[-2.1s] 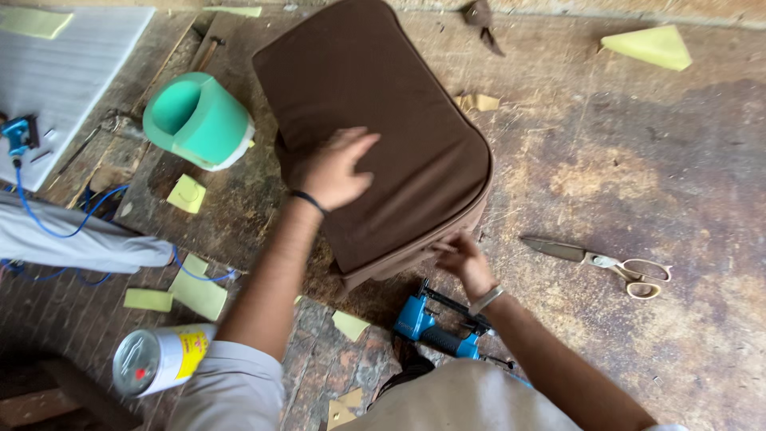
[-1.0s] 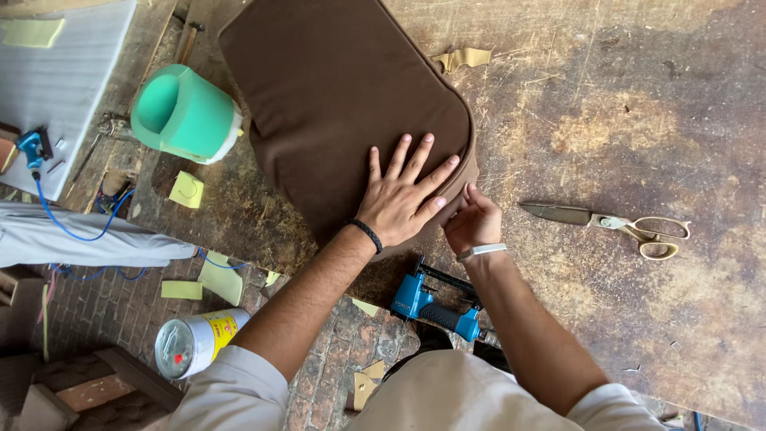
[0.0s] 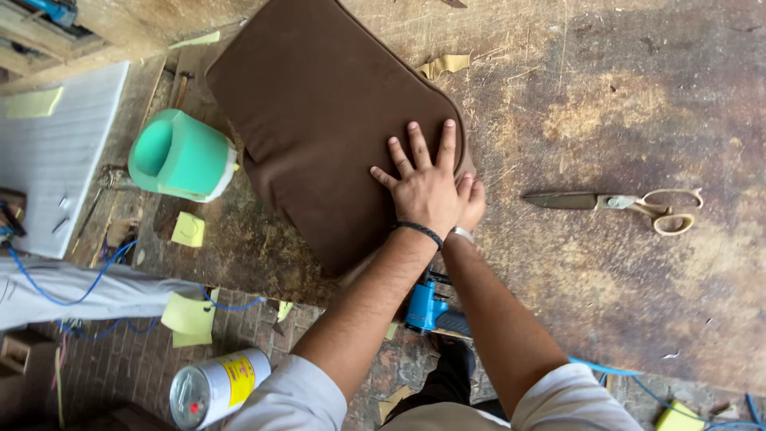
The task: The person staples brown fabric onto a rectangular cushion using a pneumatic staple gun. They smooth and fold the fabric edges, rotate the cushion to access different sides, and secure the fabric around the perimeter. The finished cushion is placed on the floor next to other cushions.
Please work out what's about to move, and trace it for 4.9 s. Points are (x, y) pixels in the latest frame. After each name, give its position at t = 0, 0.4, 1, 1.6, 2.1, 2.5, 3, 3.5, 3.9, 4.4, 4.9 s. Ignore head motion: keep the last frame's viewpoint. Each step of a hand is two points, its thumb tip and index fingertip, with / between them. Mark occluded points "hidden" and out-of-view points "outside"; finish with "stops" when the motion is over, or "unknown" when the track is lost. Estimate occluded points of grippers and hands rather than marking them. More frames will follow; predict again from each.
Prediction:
brown fabric-covered cushion: (341, 132) (358, 147) (375, 148) (376, 147) (380, 140) (353, 149) (329, 186) (332, 202) (335, 196) (335, 191) (332, 201)
blue pneumatic staple gun: (433, 311) (433, 311) (455, 301) (485, 239) (488, 241) (520, 234) (460, 276) (445, 275) (449, 277) (453, 242) (455, 274)
left hand: (470, 178)/(449, 120) (465, 180)/(442, 122) (451, 190)/(441, 123) (440, 171)/(446, 130) (436, 192)/(449, 129) (388, 258)/(389, 200) (385, 254)/(344, 215) (384, 252)/(357, 215) (391, 239)/(355, 202) (392, 237)/(371, 190) (374, 274)/(350, 217)
right hand: (472, 181)/(456, 178) (453, 183)/(449, 192) (467, 333)/(442, 306) (466, 249)/(462, 234) (467, 250)/(465, 251) (502, 247)/(493, 241) (445, 285)/(438, 281) (431, 288)/(422, 282) (432, 285)/(429, 284) (435, 254)/(427, 248) (440, 283)/(433, 275)

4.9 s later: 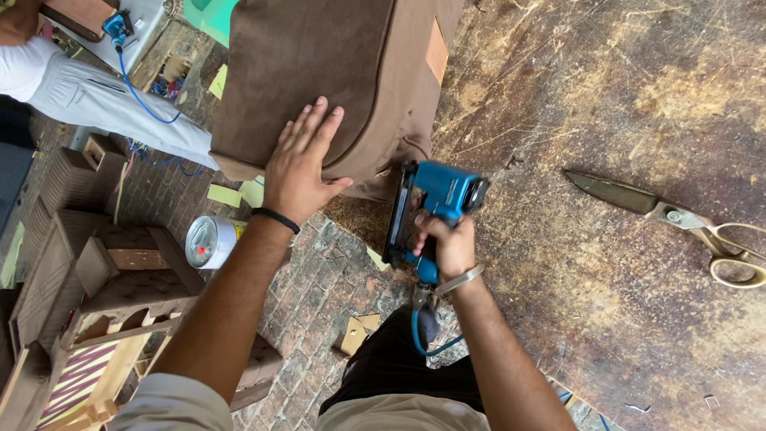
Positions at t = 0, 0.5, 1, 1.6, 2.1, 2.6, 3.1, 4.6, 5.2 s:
brown fabric-covered cushion: (329, 78) (305, 101) (298, 115) (303, 111) (341, 87) (360, 69) (359, 55) (357, 81) (353, 88)
blue pneumatic staple gun: (433, 213) (378, 232) (351, 250) (351, 266) (476, 265) (484, 271) (484, 271) (390, 247) (357, 254)
left hand: (354, 182)/(342, 104) (353, 177)/(335, 120) (336, 179)/(333, 127) (334, 182)/(354, 133) (393, 147)/(427, 116) (392, 151)/(428, 117) (391, 182)/(412, 121) (388, 158)/(414, 125) (348, 189)/(350, 140)
right hand: (420, 220)/(419, 210) (374, 237)/(379, 226) (360, 249)/(364, 227) (357, 251)/(358, 254) (460, 253)/(505, 231) (421, 172)/(407, 165) (402, 175)/(393, 172) (399, 223)/(405, 224) (362, 234)/(366, 233)

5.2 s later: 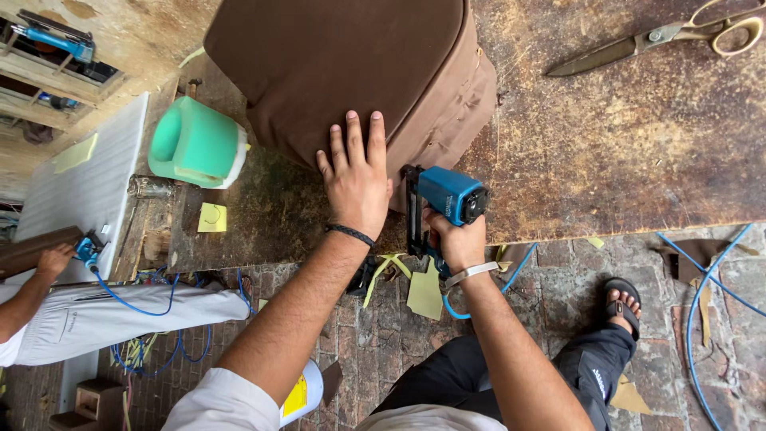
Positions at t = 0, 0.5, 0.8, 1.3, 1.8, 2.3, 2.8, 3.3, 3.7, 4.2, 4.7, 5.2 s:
brown fabric-covered cushion: (353, 72) (351, 81) (348, 87) (358, 84) (347, 86) (359, 33) (372, 28) (371, 21) (368, 20) (357, 21) (367, 19) (373, 21)
blue pneumatic staple gun: (440, 208) (429, 228) (417, 236) (418, 237) (416, 239) (549, 210) (516, 20) (519, 15) (524, 27) (520, 186) (513, 177) (504, 173)
left hand: (388, 180)/(374, 113) (370, 188)/(382, 133) (376, 205)/(368, 142) (369, 200)/(354, 207) (359, 209)/(323, 184) (480, 144)/(419, 107) (495, 137)/(489, 120) (482, 124)/(472, 124) (482, 118)/(463, 122) (463, 101)/(456, 108) (481, 99)/(458, 109) (481, 99)/(459, 107)
right hand: (423, 213)/(427, 212) (414, 230)/(416, 225) (405, 237)/(406, 234) (410, 236)/(413, 229) (412, 242)/(417, 239) (529, 219)/(535, 207) (502, 86)/(549, 5) (496, 76)/outside (497, 77)/(559, 23) (531, 218)/(517, 151) (515, 208)/(523, 151) (510, 205)/(519, 155)

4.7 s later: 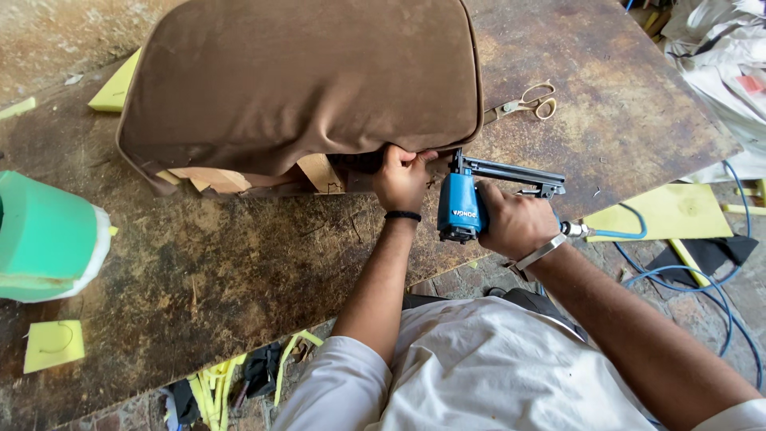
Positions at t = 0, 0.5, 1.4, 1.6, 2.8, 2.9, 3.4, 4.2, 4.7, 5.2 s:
brown fabric-covered cushion: (305, 86) (306, 88) (309, 88) (308, 91) (308, 86) (310, 87) (307, 82) (347, 56) (353, 56) (358, 71)
blue pneumatic staple gun: (488, 201) (478, 200) (478, 210) (468, 209) (464, 199) (461, 201) (493, 192) (485, 179) stops
left hand: (431, 149)/(410, 158) (427, 150)/(406, 158) (431, 154)/(401, 165) (428, 153)/(401, 167) (393, 157)/(399, 162) (392, 161)/(400, 165) (226, 77)/(212, 62) (275, 179)/(246, 201) (281, 224)/(302, 222) (306, 225)/(322, 219)
right hand: (483, 228)/(481, 183) (479, 227)/(476, 187) (474, 235)/(468, 189) (466, 229)/(464, 195) (461, 230)/(457, 186) (462, 237)/(457, 191) (482, 220)/(477, 180) outside (369, 198)/(342, 138) (383, 230)/(343, 176)

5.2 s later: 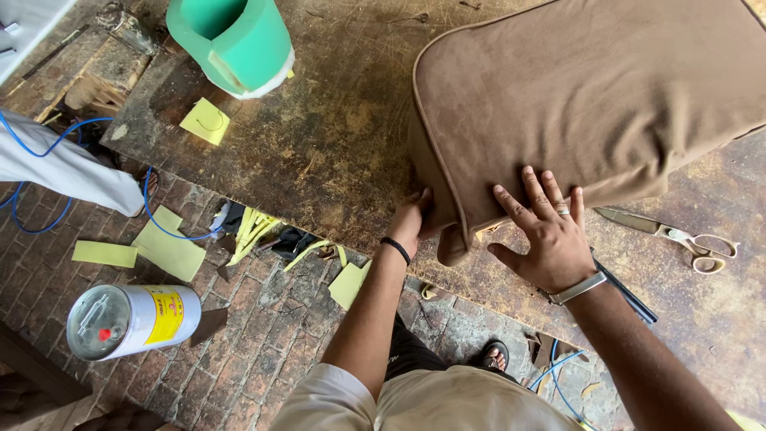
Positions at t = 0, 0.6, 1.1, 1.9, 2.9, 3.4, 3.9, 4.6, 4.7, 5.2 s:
brown fabric-covered cushion: (580, 114) (569, 167) (615, 164) (553, 131) (600, 166) (606, 177) (638, 197) (651, 197) (663, 206) (640, 207)
blue pneumatic staple gun: (604, 285) (604, 285) (604, 285) (604, 285) (604, 285) (604, 285) (703, 315) (692, 319) (685, 317) (657, 334)
left hand: (426, 191)/(439, 194) (509, 276)/(503, 281) (568, 347)/(558, 351) (688, 132)/(663, 103) (643, 253)/(700, 202) (639, 235)/(635, 221) (644, 225)/(732, 203) (634, 240)/(727, 208) (633, 257)/(734, 217) (594, 267)/(674, 221)
right hand: (485, 252)/(493, 189) (604, 249)/(595, 248) (653, 287)/(724, 293) (702, 202)/(743, 184) (652, 215)/(633, 208) (647, 249)/(643, 256) (634, 308)/(658, 290) (633, 288)/(632, 293) (625, 289)/(623, 295) (602, 307)/(596, 307)

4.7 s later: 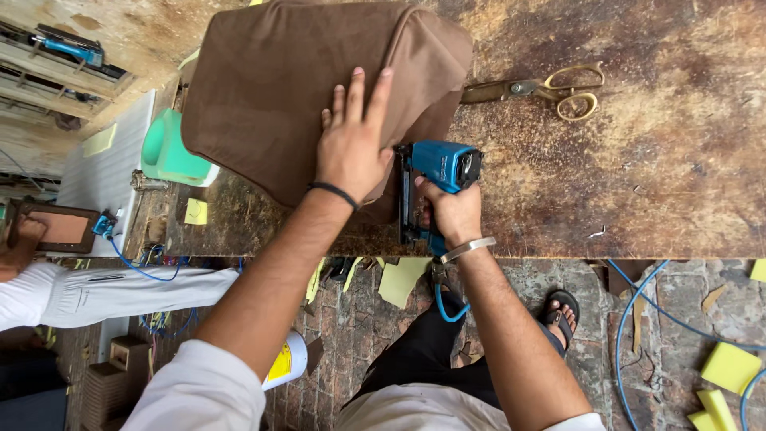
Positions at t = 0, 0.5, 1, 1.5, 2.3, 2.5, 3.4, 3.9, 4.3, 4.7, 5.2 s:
brown fabric-covered cushion: (321, 105) (324, 114) (316, 115) (304, 128) (298, 132) (298, 130) (308, 101) (300, 96) (307, 97) (319, 78) (315, 106)
blue pneumatic staple gun: (433, 186) (422, 215) (407, 226) (394, 241) (385, 246) (381, 246) (530, 181) (528, 156) stops
left hand: (389, 153)/(385, 69) (374, 180)/(357, 107) (360, 202)/(351, 123) (352, 201)/(347, 128) (353, 201)/(349, 130) (352, 201)/(349, 129) (417, 60)/outside (419, 56)/(403, 2) (447, 24)/(414, 16) (437, 7)/(419, 13) (447, 32)/(422, 25)
right hand: (417, 184)/(424, 190) (406, 212)/(410, 214) (397, 222)/(403, 221) (386, 239)/(393, 232) (376, 245)/(391, 229) (372, 247)/(386, 230) (446, 168)/(468, 139) outside outside outside/(447, 0) (440, 39)/(437, 41)

